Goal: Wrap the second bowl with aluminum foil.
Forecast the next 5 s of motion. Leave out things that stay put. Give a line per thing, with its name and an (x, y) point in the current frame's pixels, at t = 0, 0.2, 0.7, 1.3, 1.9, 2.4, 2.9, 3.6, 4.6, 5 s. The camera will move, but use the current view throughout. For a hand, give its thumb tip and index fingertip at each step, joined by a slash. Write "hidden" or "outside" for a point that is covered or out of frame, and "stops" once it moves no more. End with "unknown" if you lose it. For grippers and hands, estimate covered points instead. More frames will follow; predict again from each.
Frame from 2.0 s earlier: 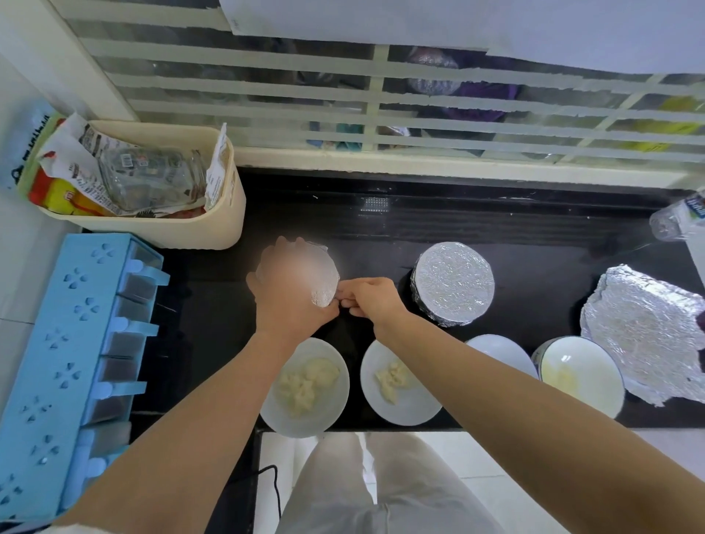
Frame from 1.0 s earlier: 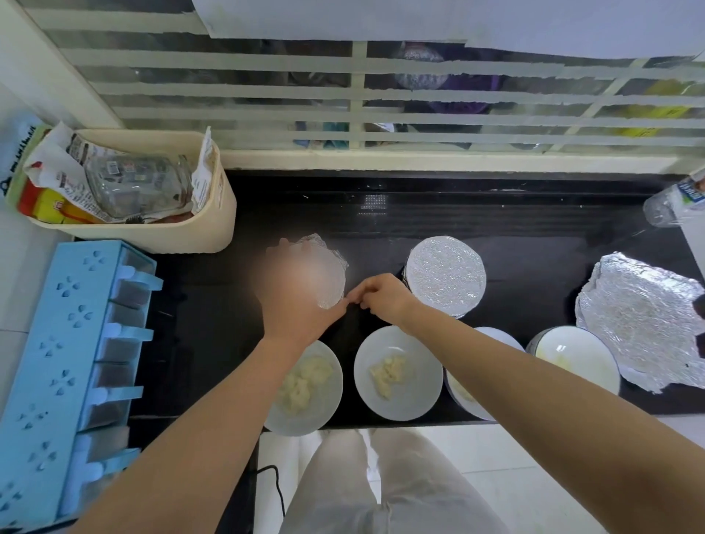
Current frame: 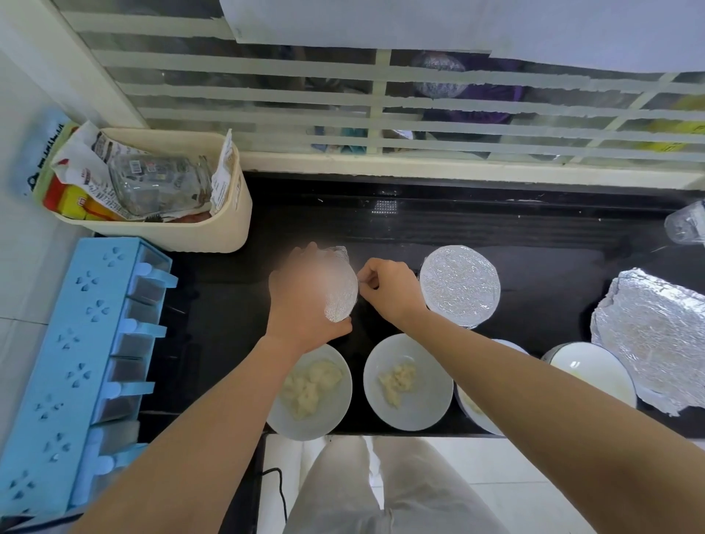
left hand: (348, 321)/(326, 259) (347, 322)/(325, 260) (345, 324)/(326, 258) (363, 314)/(316, 241) (365, 312)/(309, 245) (358, 314)/(309, 257) (356, 317)/(312, 259) (357, 317)/(311, 261) (365, 319)/(320, 250) (354, 321)/(316, 257)
right hand: (365, 286)/(359, 283) (365, 284)/(360, 284) (365, 294)/(359, 284) (354, 294)/(355, 292) (370, 295)/(368, 288) (369, 291)/(360, 271) (367, 286)/(357, 282) (364, 292)/(357, 286) (357, 287)/(368, 272) (356, 300)/(358, 305)

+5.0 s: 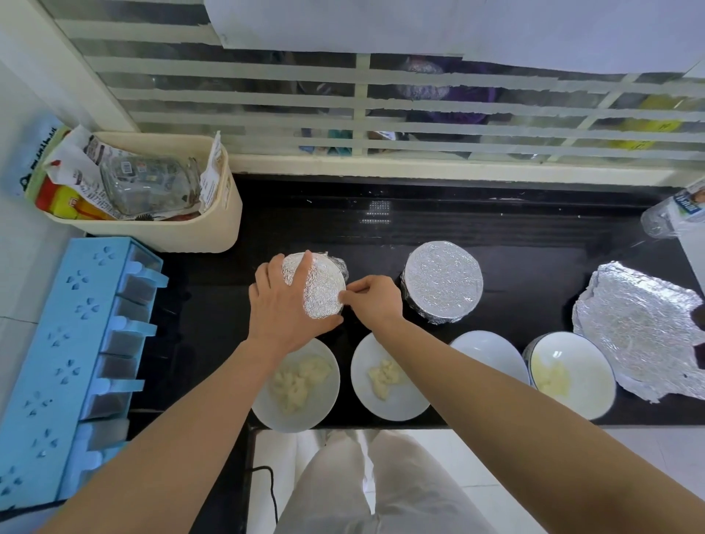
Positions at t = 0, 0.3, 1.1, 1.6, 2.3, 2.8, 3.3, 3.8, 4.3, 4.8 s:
left hand: (341, 316)/(304, 254) (354, 311)/(301, 246) (336, 317)/(298, 258) (337, 317)/(299, 256) (336, 320)/(307, 255) (352, 308)/(307, 243) (339, 307)/(303, 253) (340, 308)/(303, 255) (336, 319)/(318, 257) (357, 312)/(308, 250)

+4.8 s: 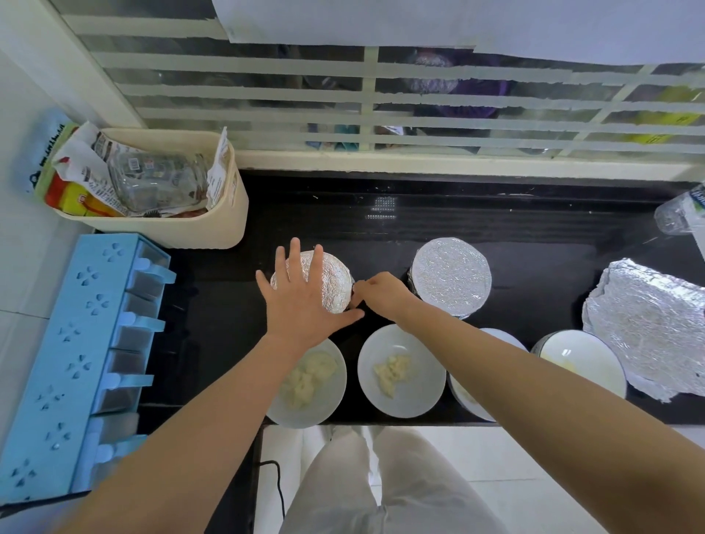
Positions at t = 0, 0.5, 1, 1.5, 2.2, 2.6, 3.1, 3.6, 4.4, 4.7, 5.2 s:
foil-covered bowl: (315, 285) (314, 284) (314, 284) (315, 285) (315, 286) (315, 285) (315, 285) (315, 285) (354, 282) stops
foil-covered bowl: (451, 277) (451, 277) (451, 277) (451, 277) (451, 277) (451, 277) (451, 277) (451, 277) (447, 278) (432, 283) (432, 284)
left hand: (363, 309)/(315, 246) (352, 303)/(312, 253) (351, 305)/(317, 253) (352, 306)/(318, 253) (352, 307)/(326, 250) (352, 306)/(330, 252) (354, 304)/(329, 253) (361, 312)/(323, 245) (383, 316)/(355, 241) (389, 315)/(358, 240) (388, 310)/(353, 242)
right hand: (357, 285)/(353, 304) (361, 282)/(360, 264) (358, 279)/(345, 271) (352, 273)/(347, 271) (356, 272)/(348, 270) (358, 278)/(349, 272) (354, 286)/(345, 275) (354, 283)/(354, 270) (461, 248)/(482, 236) (451, 249)/(472, 245) (445, 256)/(465, 247)

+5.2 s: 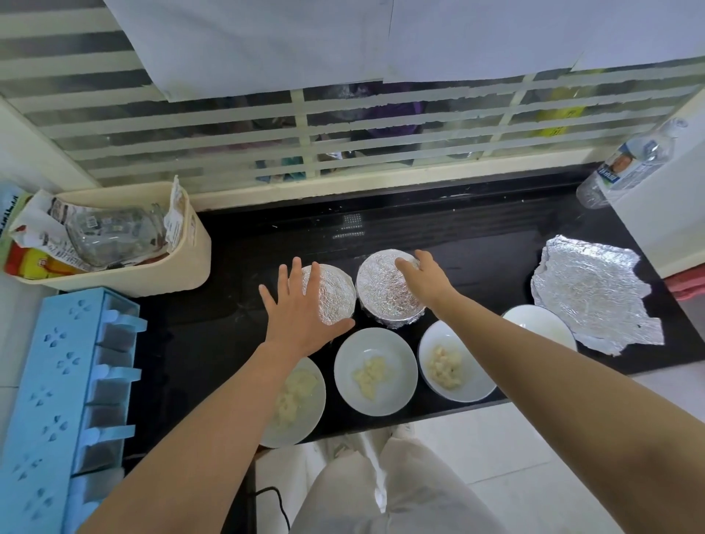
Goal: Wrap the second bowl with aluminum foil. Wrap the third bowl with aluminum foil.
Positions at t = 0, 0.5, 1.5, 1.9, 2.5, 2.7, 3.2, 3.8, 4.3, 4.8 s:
aluminum foil sheet: (594, 293) (594, 293) (583, 288) (590, 282) (494, 231) (448, 253) (309, 349) (302, 386) (311, 388) (332, 389)
left hand: (355, 317)/(313, 260) (400, 283)/(400, 272) (550, 286)/(535, 279) (541, 279)/(531, 283) (489, 234)/(481, 237) (442, 268)/(431, 278) (273, 367)/(266, 383) (268, 403)/(267, 386) (284, 404)/(280, 383) (303, 408)/(299, 385)
right hand: (398, 258)/(417, 249) (474, 255)/(470, 248) (561, 322)/(562, 291) (583, 281)/(582, 279) (571, 225)/(576, 231) (502, 246)/(493, 252) (367, 361)/(384, 358) (360, 411)/(365, 410) (364, 421)/(387, 418) (393, 413)/(404, 403)

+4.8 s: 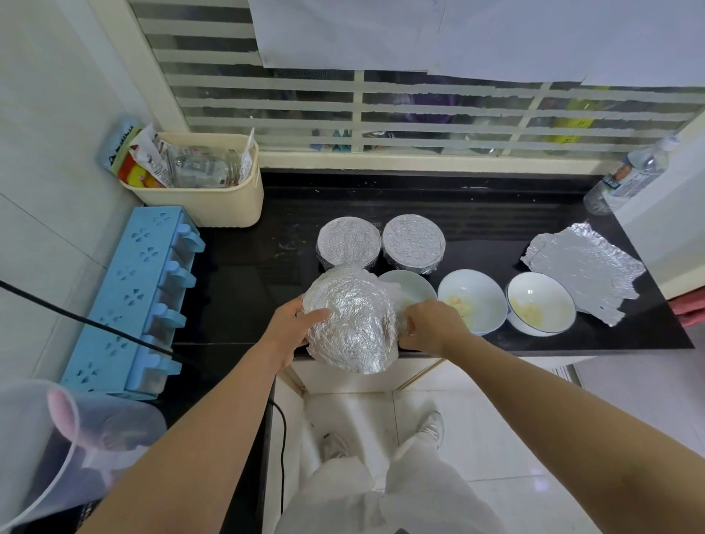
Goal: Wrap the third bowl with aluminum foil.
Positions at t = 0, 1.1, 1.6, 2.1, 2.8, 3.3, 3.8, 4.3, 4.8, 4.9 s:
aluminum foil sheet: (350, 319) (333, 314) (324, 321) (310, 316) (321, 318) (322, 320) (333, 319) (343, 316) (359, 314) (363, 312)
white bowl with garlic: hidden (330, 320) (321, 326) (309, 322) (319, 324) (320, 326) (331, 325) (340, 322) (355, 318) (359, 317)
left hand: (330, 312)/(327, 300) (319, 315)/(300, 313) (308, 325)/(295, 322) (302, 311)/(251, 292) (344, 359)/(297, 286) (346, 360)/(297, 285) (356, 361)/(309, 284) (363, 357)/(320, 279) (376, 353)/(337, 275) (381, 352)/(342, 275)
right hand: (401, 334)/(412, 329) (345, 305)/(357, 266) (334, 307)/(343, 277) (327, 330)/(329, 278) (332, 352)/(332, 285) (332, 361)/(321, 285) (342, 361)/(331, 285) (350, 358)/(341, 283) (365, 353)/(357, 279) (368, 353)/(362, 278)

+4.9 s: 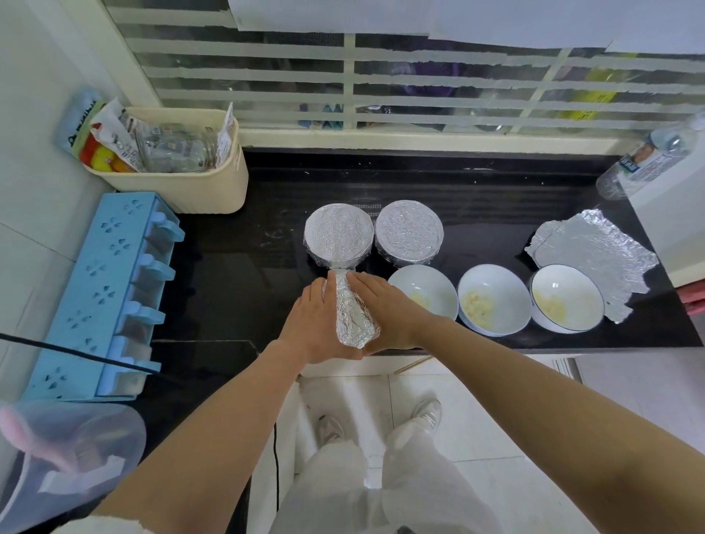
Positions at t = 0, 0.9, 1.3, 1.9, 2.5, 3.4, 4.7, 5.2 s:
aluminum foil sheet: (351, 310) (364, 309) (345, 308) (339, 307) (333, 309) stops
white bowl with garlic: (348, 314) (359, 312) (341, 311) (335, 310) (327, 313) stops
left hand: (369, 353)/(330, 269) (376, 352)/(344, 264) (365, 350)/(330, 265) (366, 343)/(326, 269) (353, 347)/(317, 270) (355, 345)/(323, 285) stops
right hand: (357, 354)/(351, 273) (370, 343)/(374, 267) (353, 346)/(357, 270) (347, 310)/(358, 277) (339, 318)/(355, 280) (368, 314)/(352, 293) (364, 323)/(362, 314) (371, 323)/(368, 321)

